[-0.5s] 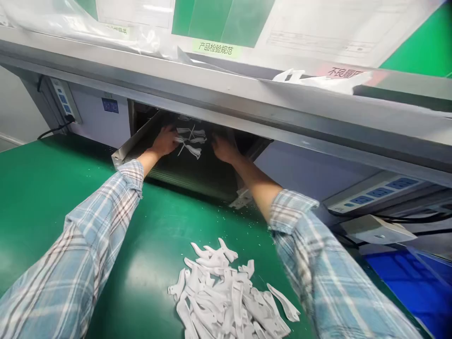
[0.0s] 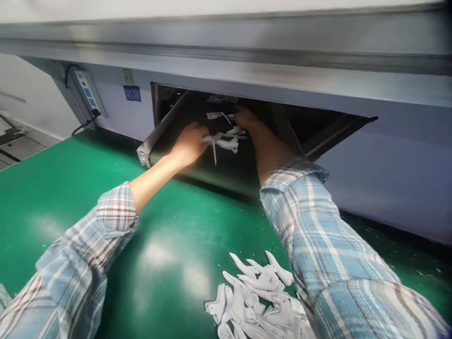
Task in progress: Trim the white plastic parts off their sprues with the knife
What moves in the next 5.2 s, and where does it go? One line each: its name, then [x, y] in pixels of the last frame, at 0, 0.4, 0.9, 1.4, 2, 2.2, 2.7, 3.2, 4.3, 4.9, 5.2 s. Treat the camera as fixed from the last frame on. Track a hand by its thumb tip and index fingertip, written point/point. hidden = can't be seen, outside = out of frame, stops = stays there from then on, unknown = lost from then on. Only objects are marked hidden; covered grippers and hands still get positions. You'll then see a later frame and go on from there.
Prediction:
white plastic sprue with parts: [227, 120] [237, 121] [288, 143] hidden hidden hidden hidden outside hidden outside outside
white plastic sprue with parts: [214, 140] [213, 145] [216, 147] [148, 247] [139, 329] [139, 329] [139, 329] [139, 329] [130, 335] hidden hidden
white plastic sprue with parts: hidden hidden [227, 135] [161, 219] [162, 239] stops
left hand: [206, 141]/[209, 137] [209, 146]/[211, 138] [210, 148]/[220, 145] [143, 245]/[154, 234] outside/[207, 325] unknown
right hand: [224, 115]/[227, 111] [235, 120]/[239, 116] [299, 160]/[293, 151] unknown

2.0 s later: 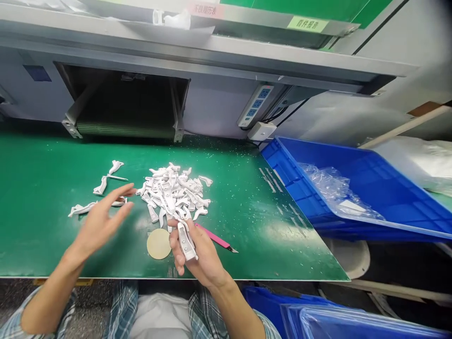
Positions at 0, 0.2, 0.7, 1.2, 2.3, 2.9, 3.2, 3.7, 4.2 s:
white plastic sprue with parts: [180, 224] [174, 226] [166, 222] [168, 220] [84, 247] [111, 231] [128, 225] [133, 225] [136, 227]
white plastic sprue with parts: [95, 204] [95, 204] [95, 204] [95, 204] [95, 208] [131, 221] [151, 221] [156, 224] [159, 220]
left hand: [130, 202]/[132, 185] [161, 202]/[159, 182] [162, 199]/[165, 188] [170, 204]/[168, 187] [80, 221]/[90, 216] [122, 202]/[132, 186] [146, 196]/[149, 182] [149, 196]/[152, 185] [157, 202]/[156, 185]
right hand: [189, 216]/[166, 223] [185, 223]/[163, 231] [178, 237]/[165, 232] [189, 224]/[163, 229] [127, 205]/[123, 198] [146, 223]/[135, 231] [168, 218]/[153, 236] [173, 226]/[155, 240] [169, 226]/[158, 237]

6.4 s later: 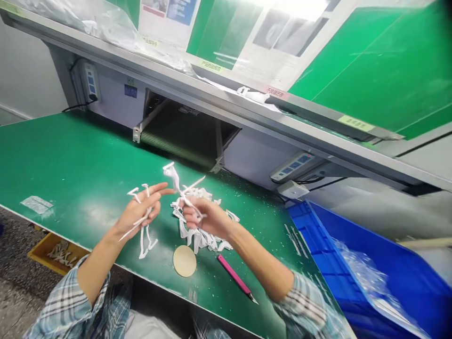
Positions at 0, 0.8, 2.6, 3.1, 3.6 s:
white plastic sprue with parts: [143, 220] [180, 237] hidden hidden outside
white plastic sprue with parts: [146, 222] [182, 240] hidden hidden outside
white plastic sprue with parts: [183, 193] [209, 244] hidden hidden outside
left hand: [161, 193]/[166, 187] [209, 216]/[198, 217] [216, 216]/[219, 213] unknown
right hand: [184, 199]/[176, 208] [218, 257]/[196, 251] unknown

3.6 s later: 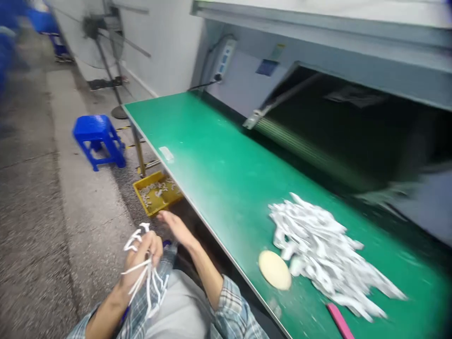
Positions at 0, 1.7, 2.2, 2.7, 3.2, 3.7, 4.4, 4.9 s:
pink utility knife: [340, 322] outside [281, 235] [287, 215] [325, 236] [312, 240] [316, 258] [313, 259]
pile of white plastic parts: [325, 250] [325, 250] [331, 235] [340, 220] [354, 226] stops
white plastic lever part: hidden hidden hidden [306, 235] [348, 278] [359, 273] [348, 279] [348, 279]
left hand: [152, 233]/[152, 255] outside [284, 242]/[308, 244] [301, 218]/[306, 218] [375, 266]/[362, 261] [335, 246]/[337, 246] [355, 279]/[324, 266] [350, 280]/[317, 265]

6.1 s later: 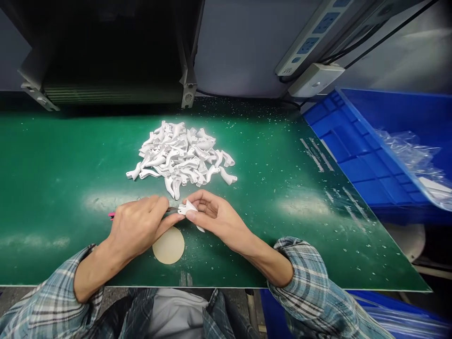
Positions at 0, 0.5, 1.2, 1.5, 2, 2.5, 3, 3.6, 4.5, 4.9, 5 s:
pink utility knife: [143, 213] [143, 213] [175, 211] [174, 212] [160, 194] [160, 209] [164, 201] [147, 213] [118, 173] [159, 213] [161, 214]
white plastic lever part: [189, 209] [188, 209] [194, 200] [193, 201] [188, 207] [184, 215] [186, 204] [186, 208] [212, 205] [209, 219] [209, 219]
white plastic lever part: [134, 171] [134, 171] [134, 171] [134, 171] [134, 171] [134, 171] [134, 171] [134, 171] [130, 166] [189, 212] [191, 215]
left hand: [180, 213]/[157, 217] [180, 213]/[158, 220] [178, 214]/[183, 201] [178, 215]/[183, 204] [165, 199]/[165, 187] [169, 203]/[177, 195] [179, 214]/[168, 204] [186, 223]/[165, 216] [137, 177]/[131, 179] [182, 213]/[177, 215] [180, 215]/[176, 215]
right hand: [185, 212]/[186, 206] [184, 212]/[186, 206] [197, 194]/[187, 197] [197, 196]/[184, 196] [191, 198]/[183, 207] [192, 205]/[179, 204] [193, 202]/[180, 196] [192, 207]/[182, 201] [193, 204]/[186, 201] [191, 216]/[179, 205] [192, 215]/[181, 204]

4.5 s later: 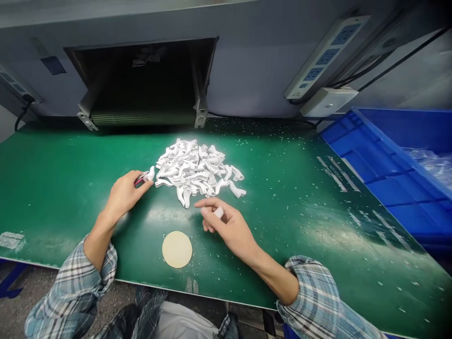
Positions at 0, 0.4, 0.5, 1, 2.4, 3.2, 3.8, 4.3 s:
pink utility knife: [138, 180] [171, 215] [172, 217] [178, 225] [157, 213] [181, 211] [181, 214] [167, 210]
white plastic lever part: [218, 214] [216, 225] [216, 226] [214, 227] [212, 219] [209, 220] [206, 221] [202, 221]
white plastic lever part: [148, 175] [198, 217] [199, 219] [195, 222] [195, 213] [201, 206] [197, 207] [193, 205]
left hand: [154, 185]/[148, 186] [190, 217]/[186, 219] [188, 218]/[186, 219] [192, 229]/[178, 233] [189, 215]/[168, 220] [181, 213]/[189, 208] [184, 216]/[187, 210] [179, 210]/[177, 204]
right hand: [200, 210]/[194, 207] [199, 220]/[188, 210] [200, 220]/[189, 208] [198, 221]/[187, 212] [193, 218]/[194, 214] [205, 202]/[199, 209] [201, 204]/[198, 215] [196, 209]/[189, 207]

